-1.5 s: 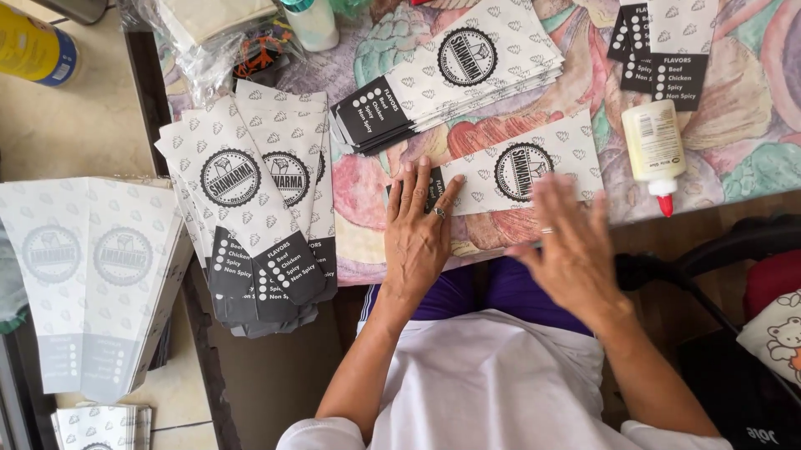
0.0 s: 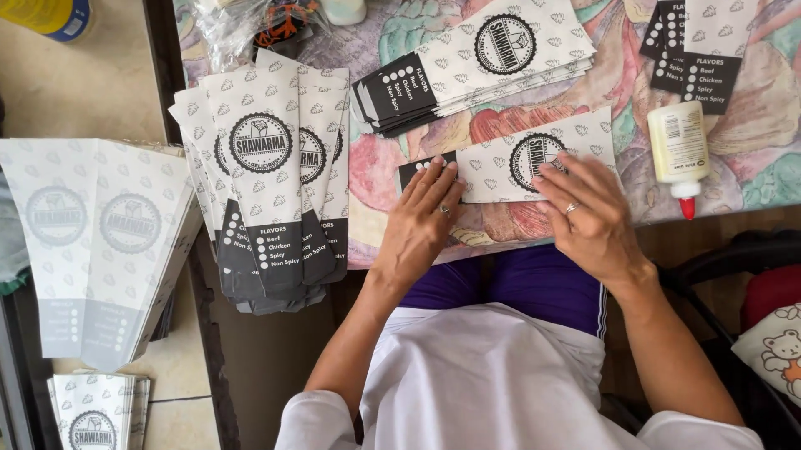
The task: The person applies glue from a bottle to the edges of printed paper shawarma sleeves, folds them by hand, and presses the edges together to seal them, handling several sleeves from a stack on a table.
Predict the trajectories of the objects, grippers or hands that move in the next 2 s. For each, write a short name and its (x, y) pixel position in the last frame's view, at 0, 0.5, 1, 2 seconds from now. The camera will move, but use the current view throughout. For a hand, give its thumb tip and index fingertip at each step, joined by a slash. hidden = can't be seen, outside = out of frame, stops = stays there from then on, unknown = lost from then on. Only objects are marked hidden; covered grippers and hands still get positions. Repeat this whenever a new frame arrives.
white glue bottle with red tip: (680, 150) (680, 160) (767, 175) (750, 172)
printed paper shawarma sleeve: (513, 165) (515, 162) (518, 155) (524, 148)
left hand: (461, 206)/(465, 182) (474, 200)/(471, 177) (467, 198)/(479, 182) (484, 168)/(460, 179)
right hand: (539, 201)/(533, 180) (662, 174)/(693, 130) (795, 171)/(794, 145) (744, 174)/(789, 155)

